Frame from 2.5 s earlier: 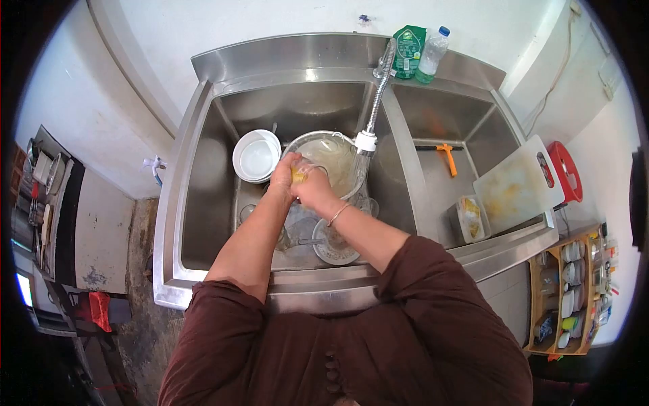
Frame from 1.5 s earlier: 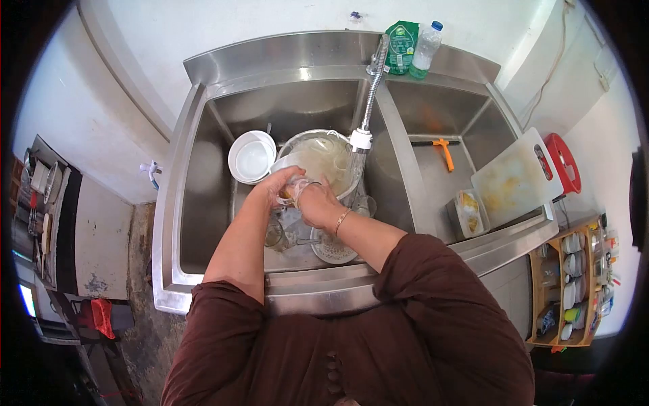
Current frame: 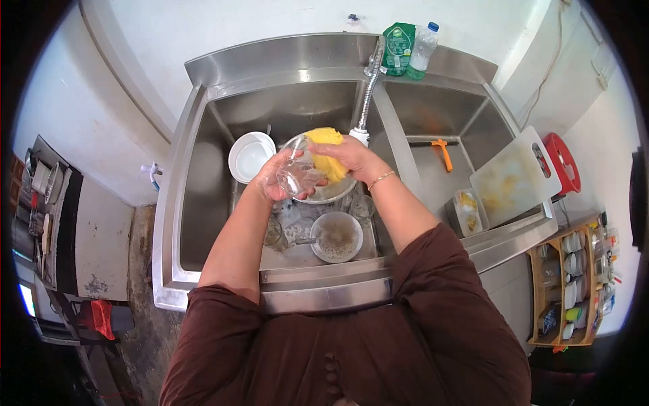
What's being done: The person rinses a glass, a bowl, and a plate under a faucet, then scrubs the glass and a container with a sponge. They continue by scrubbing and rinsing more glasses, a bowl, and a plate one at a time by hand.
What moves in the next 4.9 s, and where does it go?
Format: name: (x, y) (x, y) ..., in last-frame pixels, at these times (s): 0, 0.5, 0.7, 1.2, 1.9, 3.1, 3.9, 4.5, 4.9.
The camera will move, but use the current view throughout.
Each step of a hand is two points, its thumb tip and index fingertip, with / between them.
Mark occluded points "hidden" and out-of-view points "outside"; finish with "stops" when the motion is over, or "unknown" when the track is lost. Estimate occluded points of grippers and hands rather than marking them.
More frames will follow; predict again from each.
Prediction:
yellow sponge: (327, 150) (274, 204) (283, 197) (309, 191) (434, 161) (436, 149) (379, 182) (364, 193) (348, 205)
small clear glass: (296, 175) (287, 177) (287, 174) (310, 171) (436, 169) (425, 178) hidden hidden hidden
tall clear glass mug: (273, 233) (273, 233) (273, 233) (273, 233) (273, 233) hidden (271, 244) (263, 200) (265, 177)
left hand: (297, 145)/(320, 159) (287, 149)/(289, 156) (280, 149)/(282, 155) (300, 153)/(314, 160) (349, 168)/(347, 171) (303, 228)/(298, 219) (289, 244)/(276, 239) (262, 212)/(267, 196) (278, 180)/(265, 159)
right hand: (315, 142)/(312, 138) (286, 202)/(281, 185) (293, 205)/(291, 196) (322, 195)/(319, 183) (442, 163)/(440, 159) (433, 160)/(424, 147) (377, 201)/(371, 179) (356, 201)/(350, 184) (342, 199)/(339, 189)

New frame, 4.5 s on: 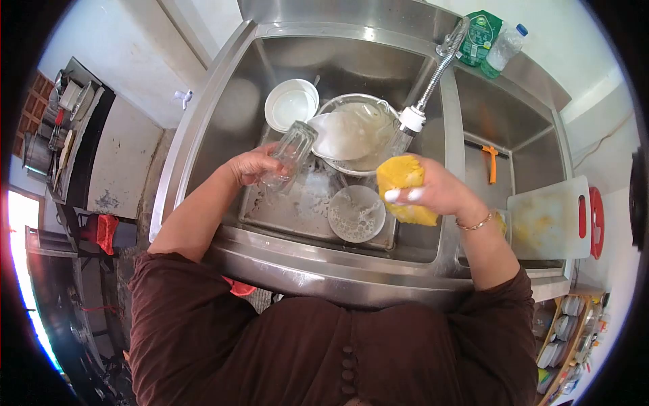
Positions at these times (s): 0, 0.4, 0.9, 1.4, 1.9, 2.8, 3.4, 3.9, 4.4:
yellow sponge: (404, 186) (381, 191) (365, 129) (328, 132) (323, 134) (334, 133) (341, 133) (338, 140) hidden
tall clear glass mug: (290, 155) (298, 132) (332, 104) (331, 111) (328, 118) (344, 144) (348, 138) (348, 139) (349, 147)
left hand: (284, 170)/(295, 152) (311, 141)/(303, 112) (329, 74)/(313, 84) (321, 78)/(329, 87) (334, 93)/(339, 95) (342, 113)/(327, 119) (350, 109)/(356, 117) (352, 111)/(357, 122) (355, 117)/(351, 120)
right hand: (392, 193)/(390, 169) (377, 183)/(376, 169) (371, 129)/(372, 120) (323, 152)/(335, 106) (321, 142)/(331, 131) (330, 163)/(326, 133) (326, 148)/(332, 127) (324, 157)/(329, 129) (327, 177)/(333, 144)

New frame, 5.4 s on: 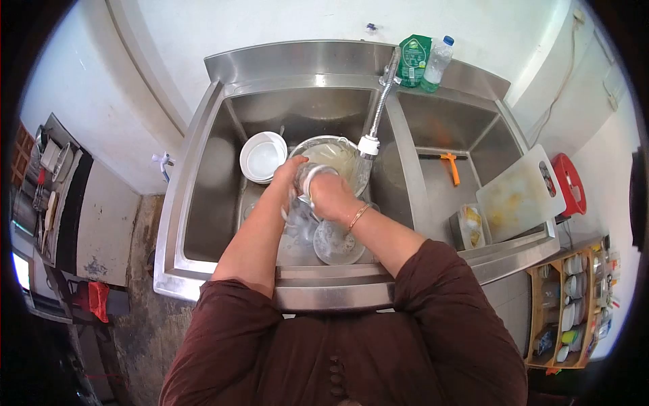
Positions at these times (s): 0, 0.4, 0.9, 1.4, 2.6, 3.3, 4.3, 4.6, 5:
yellow sponge: hidden (345, 142) (294, 158) (319, 143) (356, 147) (335, 149) (319, 151) (332, 138) (351, 169)
tall clear glass mug: (312, 181) (318, 194) (295, 165) (302, 154) (336, 176) (326, 171) (294, 160) (309, 167) (314, 172)
left hand: (305, 157)/(306, 162) (324, 152)/(342, 176) (296, 141)/(311, 143) (301, 135)/(319, 139) (339, 160)/(352, 157) (327, 140)/(333, 143) (296, 141)/(306, 143) (305, 137)/(320, 144) (305, 141)/(329, 154)
right hand: (317, 199)/(310, 187) (332, 152)/(333, 142) (290, 179)/(295, 164) (312, 154)/(319, 139) (338, 125)/(339, 119) (331, 131)/(340, 118) (313, 152)/(325, 133) (318, 139)/(325, 126) (333, 149)/(334, 144)

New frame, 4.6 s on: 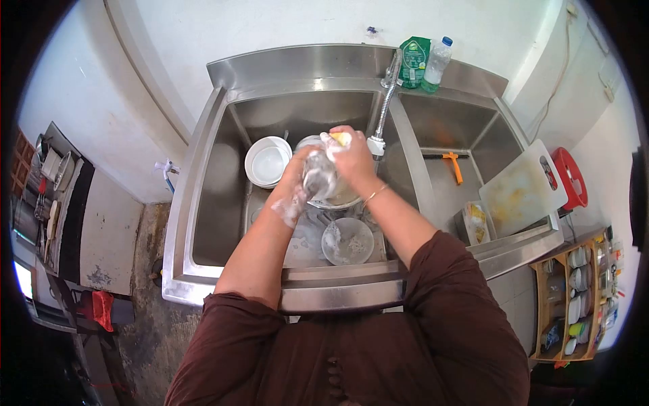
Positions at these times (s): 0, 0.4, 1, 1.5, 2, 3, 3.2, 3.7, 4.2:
yellow sponge: (339, 140) (360, 169) hidden hidden (314, 181) (492, 154) (464, 178) hidden hidden
tall clear glass mug: (317, 170) (324, 173) (303, 181) (317, 182) (318, 179) (468, 156) (455, 188) hidden hidden
left hand: (313, 140)/(327, 146) (315, 143)/(338, 155) (297, 150)/(296, 153) (309, 156)/(315, 161) (312, 155)/(320, 159) (334, 180)/(328, 185) (332, 185)/(325, 188) (346, 200)/(337, 197) (304, 201)/(294, 193)
right hand: (325, 141)/(332, 128) (341, 150)/(342, 146) (308, 201)/(299, 183) (316, 197)/(313, 185) (312, 189)/(309, 178) (487, 164)/(486, 161) (464, 183)/(465, 180) (423, 228)/(422, 225) (419, 227)/(418, 224)

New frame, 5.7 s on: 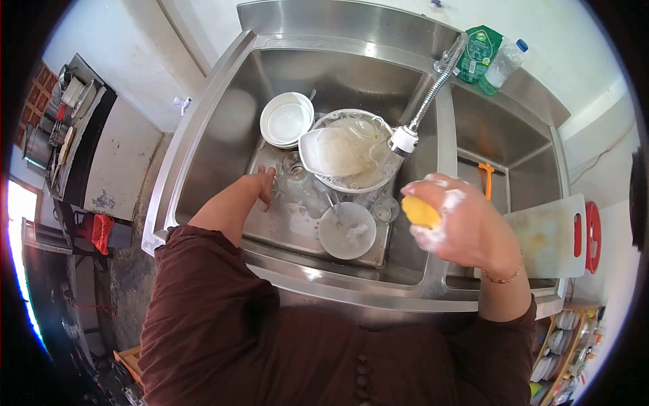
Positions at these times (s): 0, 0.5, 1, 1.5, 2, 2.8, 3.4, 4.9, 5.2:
yellow sponge: (421, 211) (363, 192) (344, 168) (347, 165) (344, 145) (364, 124) (318, 155) hidden (357, 170)
clear drinking glass: (270, 189) (264, 177) (319, 148) (319, 143) (321, 126) (325, 156) (318, 143) (313, 165) (333, 160)
left hand: (264, 206)/(271, 171) (263, 186)/(266, 162) (320, 121)/(326, 124) (314, 113)/(318, 133) (322, 106)/(323, 110) (339, 107)/(359, 127) (321, 113)/(331, 120) (329, 135)/(333, 144) (337, 126)/(353, 135)
right hand: (425, 219)/(421, 188) (364, 203)/(361, 181) (353, 130)/(352, 129) (338, 145)/(344, 136) (328, 145)/(344, 127) (355, 101)/(379, 100) (307, 164)/(314, 144) (330, 172)/(332, 166) (341, 135)/(347, 134)

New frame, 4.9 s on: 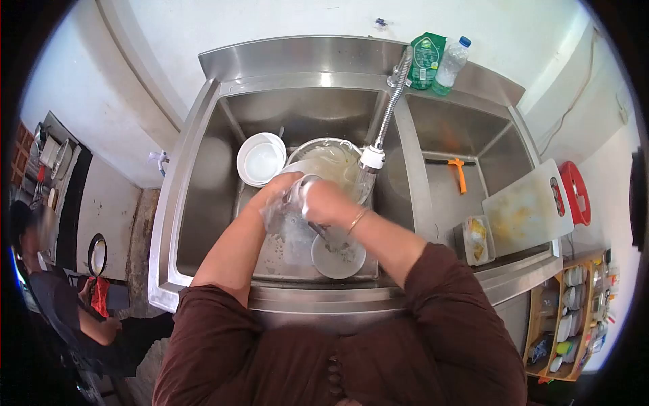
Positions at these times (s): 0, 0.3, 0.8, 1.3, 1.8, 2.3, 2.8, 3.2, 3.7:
yellow sponge: hidden (335, 194) (319, 198) (303, 202) (328, 184) (387, 199) (445, 214) (485, 226) (453, 226)
clear drinking glass: (295, 198) (312, 190) (305, 167) (292, 164) (296, 187) (288, 201) (364, 196) (461, 206) (445, 224)
left hand: (304, 168)/(309, 175) (309, 158)/(326, 163) (313, 155)/(290, 157) (298, 145)/(296, 149) (303, 158)/(317, 171) (297, 179)/(296, 186) (374, 177)/(378, 186) (455, 200)/(446, 199) (479, 202)/(469, 203)
right hand: (311, 201)/(313, 196) (315, 166)/(320, 164) (320, 160)/(318, 163) (308, 165)/(313, 161) (307, 180)/(309, 172) (289, 219)/(287, 207) (388, 214)/(388, 202) (471, 206)/(473, 201) (443, 201)/(446, 202)

